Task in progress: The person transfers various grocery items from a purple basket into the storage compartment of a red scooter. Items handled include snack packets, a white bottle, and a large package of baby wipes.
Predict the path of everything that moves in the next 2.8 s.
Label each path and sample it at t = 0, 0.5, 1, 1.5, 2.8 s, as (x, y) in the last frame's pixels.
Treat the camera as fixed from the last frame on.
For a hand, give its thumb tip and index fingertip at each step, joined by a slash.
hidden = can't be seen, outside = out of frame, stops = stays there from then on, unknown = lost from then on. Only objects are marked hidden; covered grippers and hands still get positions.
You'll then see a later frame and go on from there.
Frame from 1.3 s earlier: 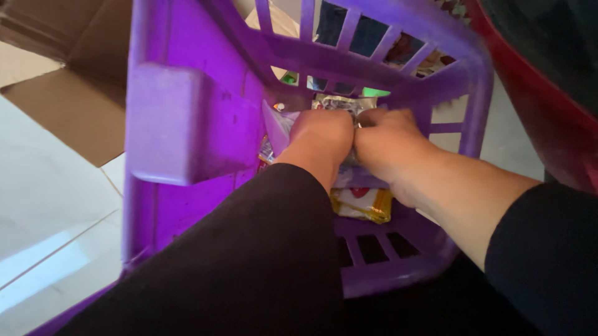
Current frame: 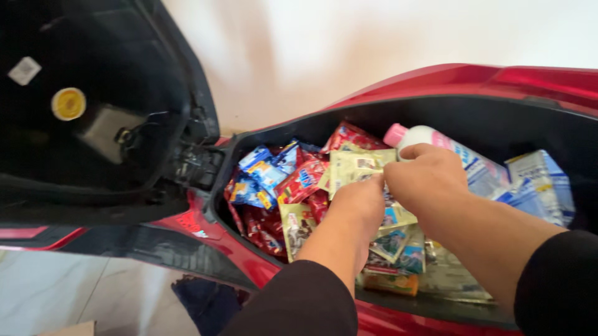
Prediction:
pale yellow snack packets: (364, 172) (387, 184) hidden hidden hidden
pink Mitu baby wipes pack: outside outside outside outside (211, 313)
left hand: (380, 176)/(380, 184) (276, 192)/(285, 195) outside outside (166, 333)/outside
right hand: (393, 172)/(402, 154) (300, 178)/(309, 160) (216, 295)/(221, 279) outside (220, 295)/(238, 286)

